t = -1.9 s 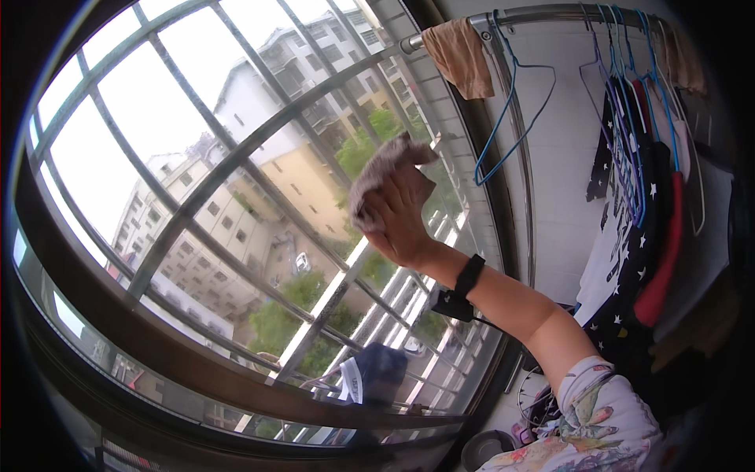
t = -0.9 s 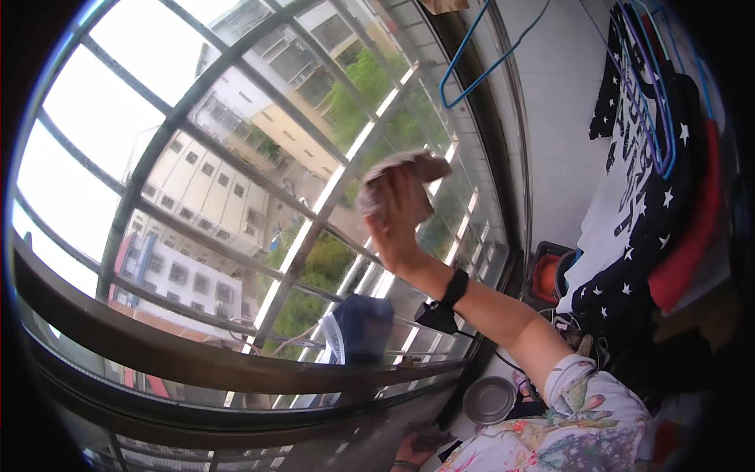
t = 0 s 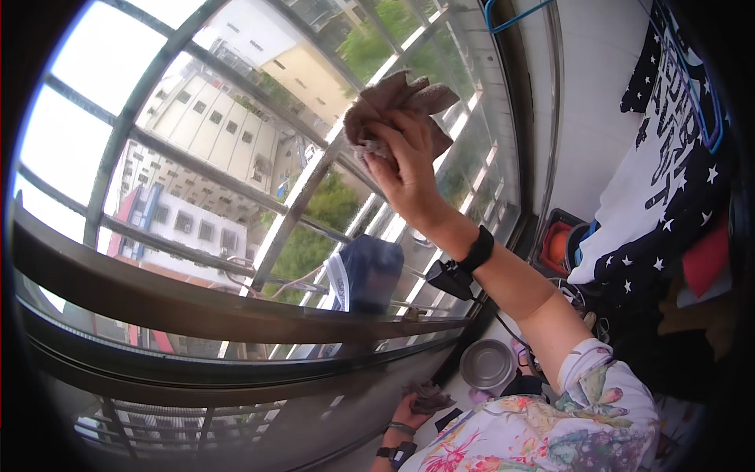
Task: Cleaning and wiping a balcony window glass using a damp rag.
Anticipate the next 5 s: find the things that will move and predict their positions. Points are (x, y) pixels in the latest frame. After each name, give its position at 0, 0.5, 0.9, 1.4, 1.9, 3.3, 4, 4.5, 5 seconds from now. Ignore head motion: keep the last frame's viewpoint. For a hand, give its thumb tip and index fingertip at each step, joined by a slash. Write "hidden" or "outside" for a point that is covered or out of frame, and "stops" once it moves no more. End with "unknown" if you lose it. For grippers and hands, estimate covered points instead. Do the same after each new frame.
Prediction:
light pinkish-brown rag: (399, 113) (415, 220) (430, 270) (361, 261) (454, 183) (483, 134) (451, 280) (470, 215) (444, 225)
dark gray-brown frayed rag: (427, 398) (431, 402) (432, 404) (426, 408) (427, 409) (434, 390) (440, 386) (437, 395) (437, 400)
left hand: (416, 394)/(426, 387) (422, 401)/(431, 393) (425, 404)/(434, 394) (418, 406)/(429, 397) (419, 408)/(430, 400) (427, 386)/(436, 380) (432, 387)/(439, 379) (428, 393)/(438, 385) (429, 399)/(439, 390)
right hand: (375, 159)/(378, 132) (402, 235)/(406, 223) (417, 283)/(415, 275) (357, 289)/(354, 283) (442, 202)/(450, 183) (472, 132)/(477, 120) (465, 250)/(451, 255) (454, 217)/(461, 218) (425, 229)/(437, 215)

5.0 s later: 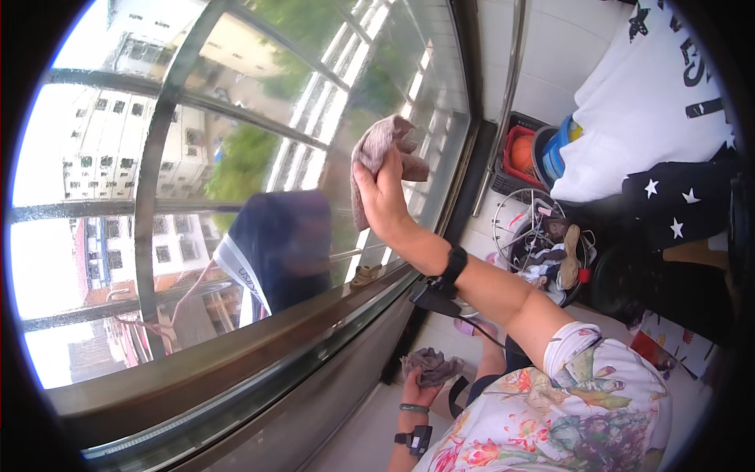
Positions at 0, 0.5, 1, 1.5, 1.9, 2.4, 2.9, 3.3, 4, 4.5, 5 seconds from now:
light pinkish-brown rag: (385, 153) (429, 254) (540, 353) (661, 373) hidden hidden hidden hidden hidden hidden hidden
dark gray-brown frayed rag: (431, 366) (422, 374) (428, 370) (551, 348) (604, 371) (555, 395) (479, 403) (451, 380) (478, 314) (487, 325) (502, 348)
left hand: (421, 368)/(429, 353) (412, 376)/(421, 362) (414, 365)/(429, 355) (548, 343)/(558, 333) (608, 369)/(609, 354) (551, 394)/(557, 380) (478, 405)/(486, 395) (453, 388)/(454, 379) (465, 342)/(460, 327) (483, 323)/(477, 324) (498, 340)/(495, 339)
right hand: (357, 166)/(372, 142) (428, 246)/(433, 233) (551, 331)/(548, 332) (674, 376)/(673, 366) unknown

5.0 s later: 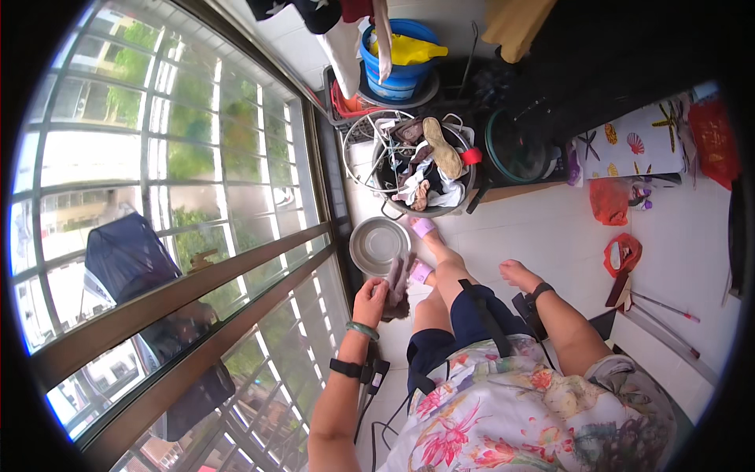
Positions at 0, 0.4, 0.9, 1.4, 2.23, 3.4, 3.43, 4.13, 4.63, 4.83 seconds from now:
dark gray-brown frayed rag: (398, 289) (381, 272) (372, 204) (371, 199) (395, 233) (534, 217) (536, 217) (522, 209) (496, 228) (498, 235)
metal pot of laundry with round clip hanger: (421, 163) (421, 163) (420, 158) (422, 155) (453, 193) (560, 227) (561, 228) (553, 223) stops
left hand: (385, 283)/(386, 284) (371, 249)/(373, 250) (368, 181)/(370, 184) (372, 179)/(372, 183) (403, 213)/(396, 212) (542, 216)/(536, 213) (543, 214)/(537, 212) (533, 206)/(515, 198) (503, 225)/(501, 231) (498, 235)/(497, 240)
right hand: (501, 266)/(499, 269) (479, 201)/(482, 203) (465, 153)/(461, 154) (461, 156)/(459, 152) (504, 207)/(503, 202) (569, 246)/(564, 245) (569, 247)/(564, 246) (570, 250)/(569, 256) (548, 261)/(543, 266) (525, 245)/(519, 249)

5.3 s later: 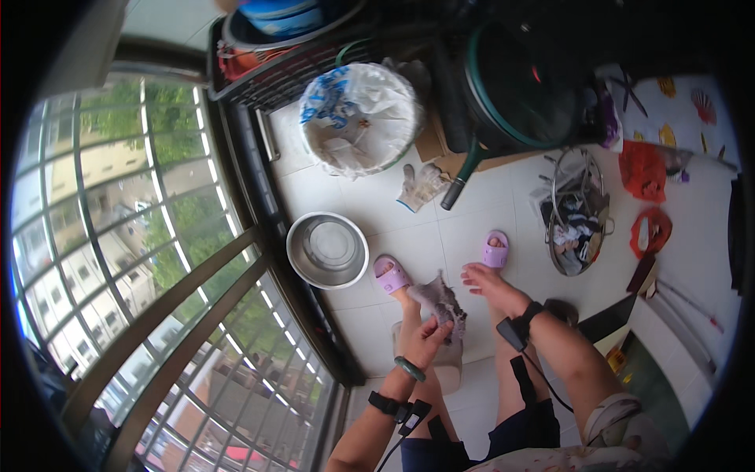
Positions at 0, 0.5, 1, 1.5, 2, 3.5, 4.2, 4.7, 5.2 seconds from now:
dark gray-brown frayed rag: (439, 302) (348, 304) (279, 277) (271, 259) (244, 221) (231, 97) (233, 108) stops
left hand: (448, 325)/(451, 325) (353, 336)/(355, 325) (289, 299)/(289, 288) (281, 279)/(283, 273) (247, 237)/(241, 228) (281, 173)/(260, 162) stops
right hand: (469, 269)/(464, 270) (367, 309)/(362, 306) (290, 274)/(289, 271) (277, 257)/(276, 261) (253, 220)/(254, 220) (235, 108)/(232, 97) (218, 143)/(214, 137) (207, 161)/(204, 160) (184, 89)/(183, 82)

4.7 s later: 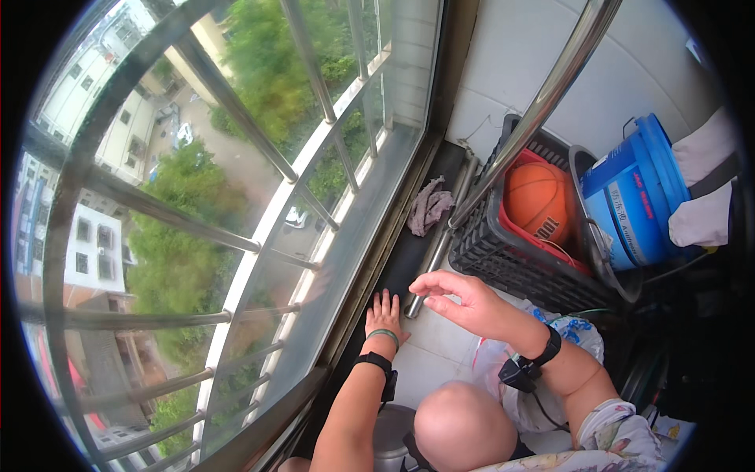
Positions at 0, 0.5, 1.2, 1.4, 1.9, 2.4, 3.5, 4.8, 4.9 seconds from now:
dark gray-brown frayed rag: (429, 206) (429, 206) (429, 206) (429, 206) (429, 206) (429, 206) (436, 187) (464, 134) (465, 134)
left hand: (406, 333)/(394, 294) (406, 332)/(394, 295) (415, 305)/(405, 269) (419, 297)/(406, 268) (417, 297)/(405, 267) (417, 293)/(406, 264) (413, 326)/(403, 281) unknown
right hand: (437, 300)/(423, 284) (577, 195)/(564, 173) (488, 134)/(483, 133) (465, 127)/(461, 129) (500, 122)/(497, 121) (525, 160)/(516, 154) (436, 186)/(442, 181) (456, 128)/(466, 131) (454, 128)/(465, 132)

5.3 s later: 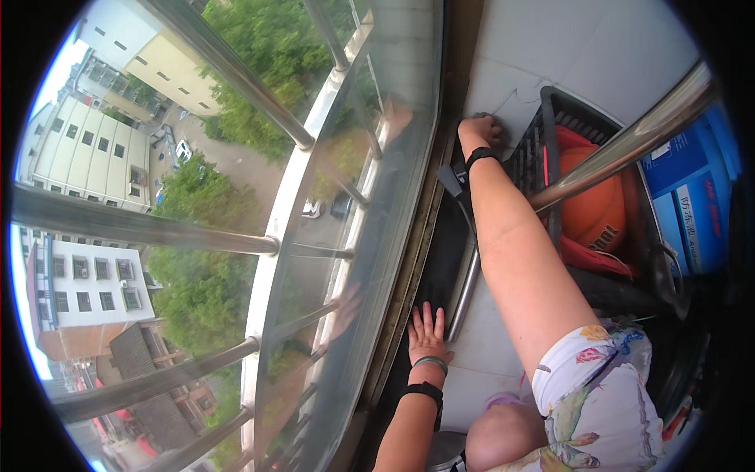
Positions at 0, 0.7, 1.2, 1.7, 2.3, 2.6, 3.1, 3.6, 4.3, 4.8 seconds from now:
dark gray-brown frayed rag: (491, 129) (478, 129) (482, 123) (477, 144) (458, 210) (467, 138) (481, 136) (471, 142) (447, 162) (452, 169)
right hand: (477, 126)/(487, 123) (469, 132)/(469, 130) (474, 118)/(482, 113) (471, 145)/(471, 146) (455, 208)/(458, 200) (469, 132)/(474, 124) (447, 122)/(445, 118) (439, 151)/(440, 136) (456, 133)/(457, 130) (448, 133)/(449, 123)

